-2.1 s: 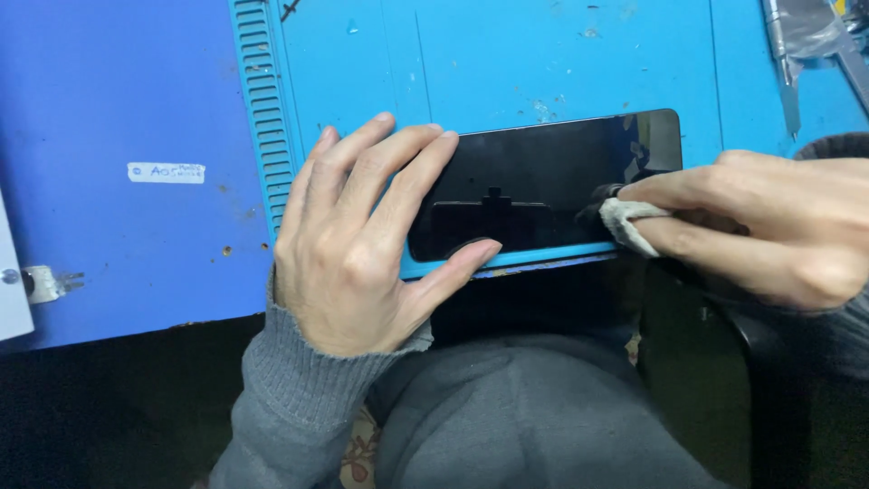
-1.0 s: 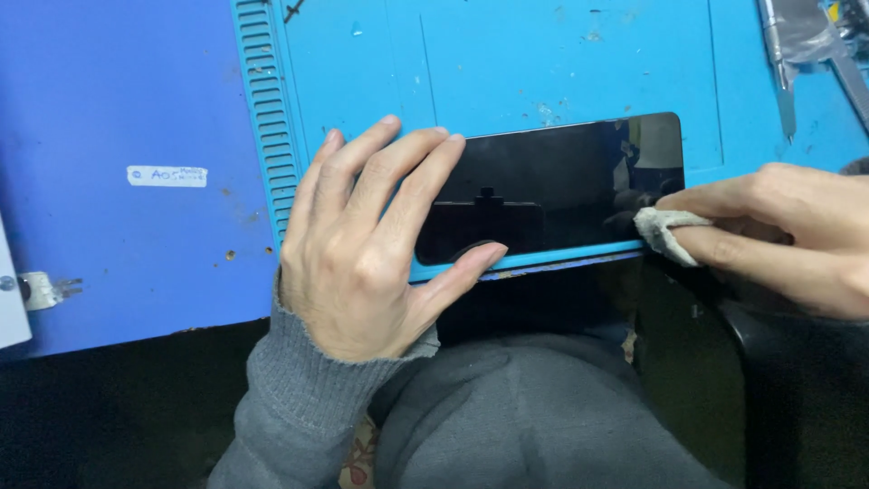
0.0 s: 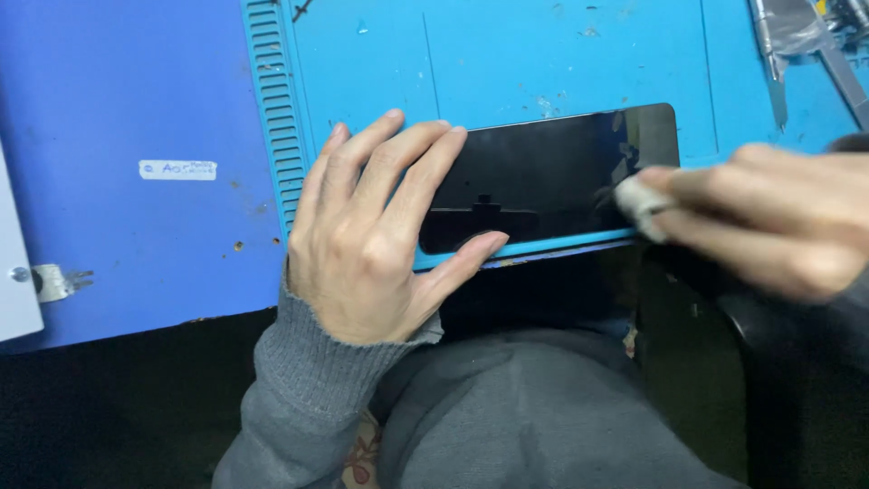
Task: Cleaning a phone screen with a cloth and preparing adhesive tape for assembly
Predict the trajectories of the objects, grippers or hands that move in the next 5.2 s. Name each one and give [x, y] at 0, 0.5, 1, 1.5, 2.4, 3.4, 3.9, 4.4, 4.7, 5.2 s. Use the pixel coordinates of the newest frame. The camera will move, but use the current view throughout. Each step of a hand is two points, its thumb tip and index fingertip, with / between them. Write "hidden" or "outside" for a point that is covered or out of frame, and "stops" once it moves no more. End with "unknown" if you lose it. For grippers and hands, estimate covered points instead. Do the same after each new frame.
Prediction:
dirty beige cloth: [639, 205] [632, 206] [610, 228] [647, 226] [501, 242] [492, 210] [470, 226] [475, 230] [488, 239] [571, 194]
left hand: [507, 225]/[457, 135] [511, 224]/[464, 132] [510, 228]/[464, 136] [534, 275]/[463, 132] [523, 254]/[442, 106] [492, 295]/[418, 109] [461, 198]/[414, 98] [480, 194]/[411, 100] [497, 197]/[421, 94] [549, 281]/[452, 121]
right hand: [695, 244]/[651, 198] [691, 232]/[652, 194] [645, 260]/[626, 222] [664, 246]/[643, 251] [499, 277]/[491, 251] [516, 236]/[476, 211] [484, 253]/[464, 245] [485, 257]/[465, 251] [493, 265]/[483, 252] [593, 229]/[556, 198]

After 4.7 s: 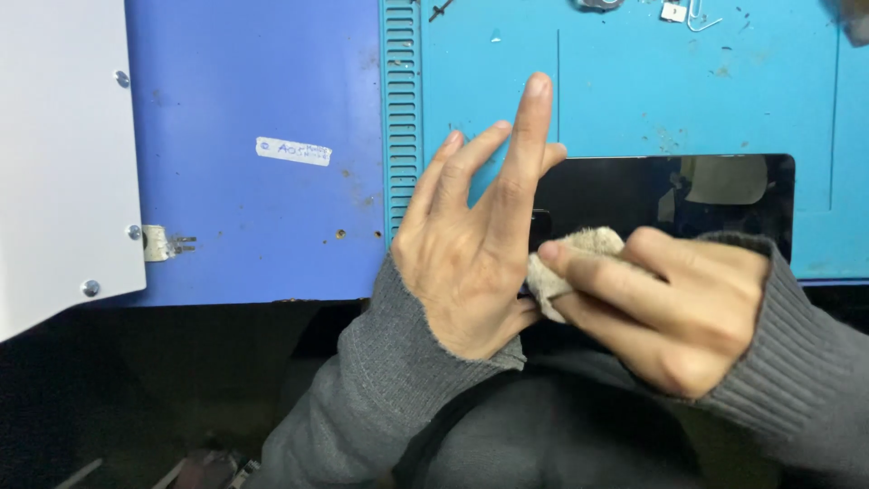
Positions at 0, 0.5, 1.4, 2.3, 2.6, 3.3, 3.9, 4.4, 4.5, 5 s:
dirty beige cloth: [568, 261] [661, 222] [627, 262] [609, 203] [708, 198] [682, 234] [651, 208] [616, 229] [586, 177] [564, 206]
left hand: [601, 225]/[538, 108] [623, 310]/[551, 135] [615, 299]/[556, 130] [616, 307]/[556, 142] [615, 302]/[560, 140] [617, 312]/[564, 130] [616, 303]/[552, 129] [609, 309]/[554, 131] [621, 287]/[548, 129] [635, 313]/[556, 112]
right hand: [572, 290]/[559, 274] [682, 263]/[641, 224] [630, 292]/[610, 270] [603, 218]/[592, 212] [722, 212]/[711, 195] [698, 279]/[692, 218] [684, 216]/[643, 190] [654, 257]/[614, 225] [602, 200]/[594, 168] [592, 237]/[564, 201]

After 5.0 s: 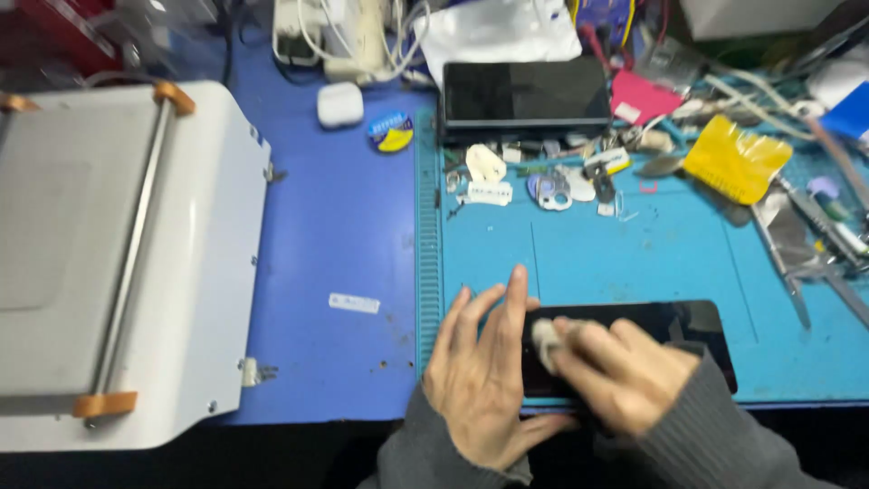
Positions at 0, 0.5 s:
left hand: [587, 429]/[514, 280] [576, 357]/[519, 240]
right hand: [574, 368]/[546, 337] [544, 366]/[524, 341]

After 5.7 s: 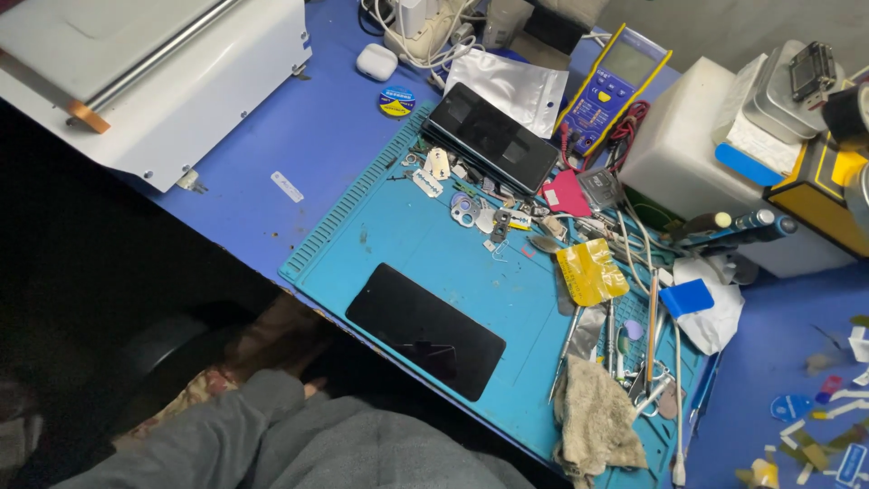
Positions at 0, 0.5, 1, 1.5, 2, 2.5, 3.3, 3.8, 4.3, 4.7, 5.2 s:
dirty beige cloth: [597, 418] [597, 418] [597, 418] [597, 418] [597, 418] [597, 418] [597, 418] [692, 454] [747, 475] [644, 376] [644, 376]
roll of masking tape: hidden hidden hidden [539, 359] [557, 401] [537, 357] [468, 289] [448, 277] [480, 299] [513, 316] [511, 323]
flat metal scalpel: hidden hidden hidden hidden hidden hidden hidden [594, 443] [594, 443] [594, 443] outside
left hand: [325, 379]/[308, 355] [304, 363]/[306, 335] [333, 416]/[345, 423] [494, 350]/[537, 317] [546, 353]/[559, 339] [519, 312]/[529, 296] [443, 235]/[413, 278] [431, 204]/[443, 258] [454, 254]/[477, 279] [483, 342]/[506, 306] [499, 358]/[528, 333]

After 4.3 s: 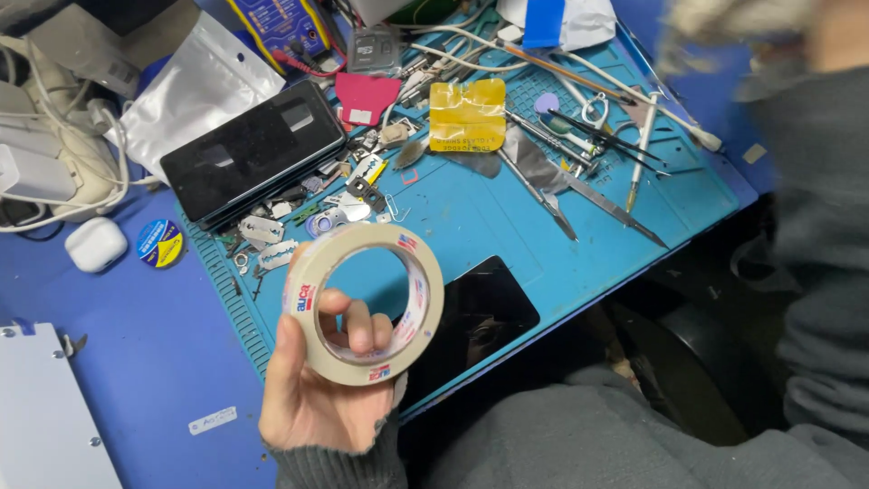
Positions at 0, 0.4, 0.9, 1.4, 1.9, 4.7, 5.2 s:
dirty beige cloth: [726, 20] [575, 94] stops
roll of masking tape: [364, 304] [382, 292] [393, 294] [403, 293] [437, 286] [500, 309] [484, 328]
flat metal scalpel: [604, 202] [604, 202] [702, 198] [771, 195] [671, 312] [637, 252] [594, 278]
left hand: [287, 324]/[335, 300] [375, 378]/[379, 280] [421, 340]/[420, 269] [432, 341]/[430, 284] [390, 276]/[434, 233] [416, 302]/[448, 242] [392, 289]/[443, 246]
right hand: [714, 80]/[737, 24] [655, 159]/[665, 143] unknown

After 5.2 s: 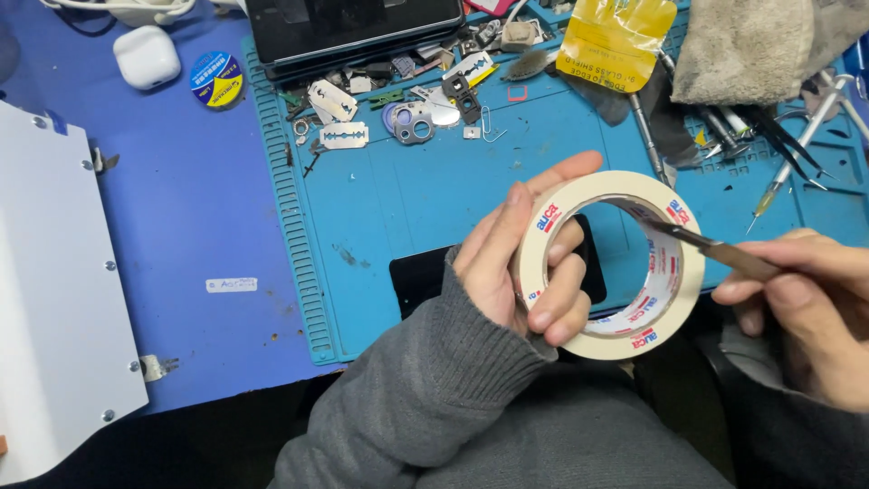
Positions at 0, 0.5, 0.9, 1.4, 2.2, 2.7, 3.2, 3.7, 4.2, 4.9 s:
flat metal scalpel: [726, 254] [678, 242] [655, 259] [659, 255] [663, 257] [659, 254] stops
left hand: [522, 184]/[590, 155] [535, 183]/[605, 160] [536, 184]/[599, 161] [537, 181]/[600, 159] [539, 184]/[598, 161] [540, 182]/[604, 160] [533, 182]/[603, 161] [532, 181]/[598, 157] [533, 180]/[601, 158] [542, 181]/[610, 157]
right hand: [785, 277]/[763, 228] [721, 276]/[715, 232] [699, 284]/[671, 243] [702, 274]/[679, 236] [705, 276]/[681, 241] [698, 271]/[676, 234] [689, 270]/[672, 235] [687, 271]/[667, 231] [685, 269]/[669, 229] [691, 267]/[675, 231]

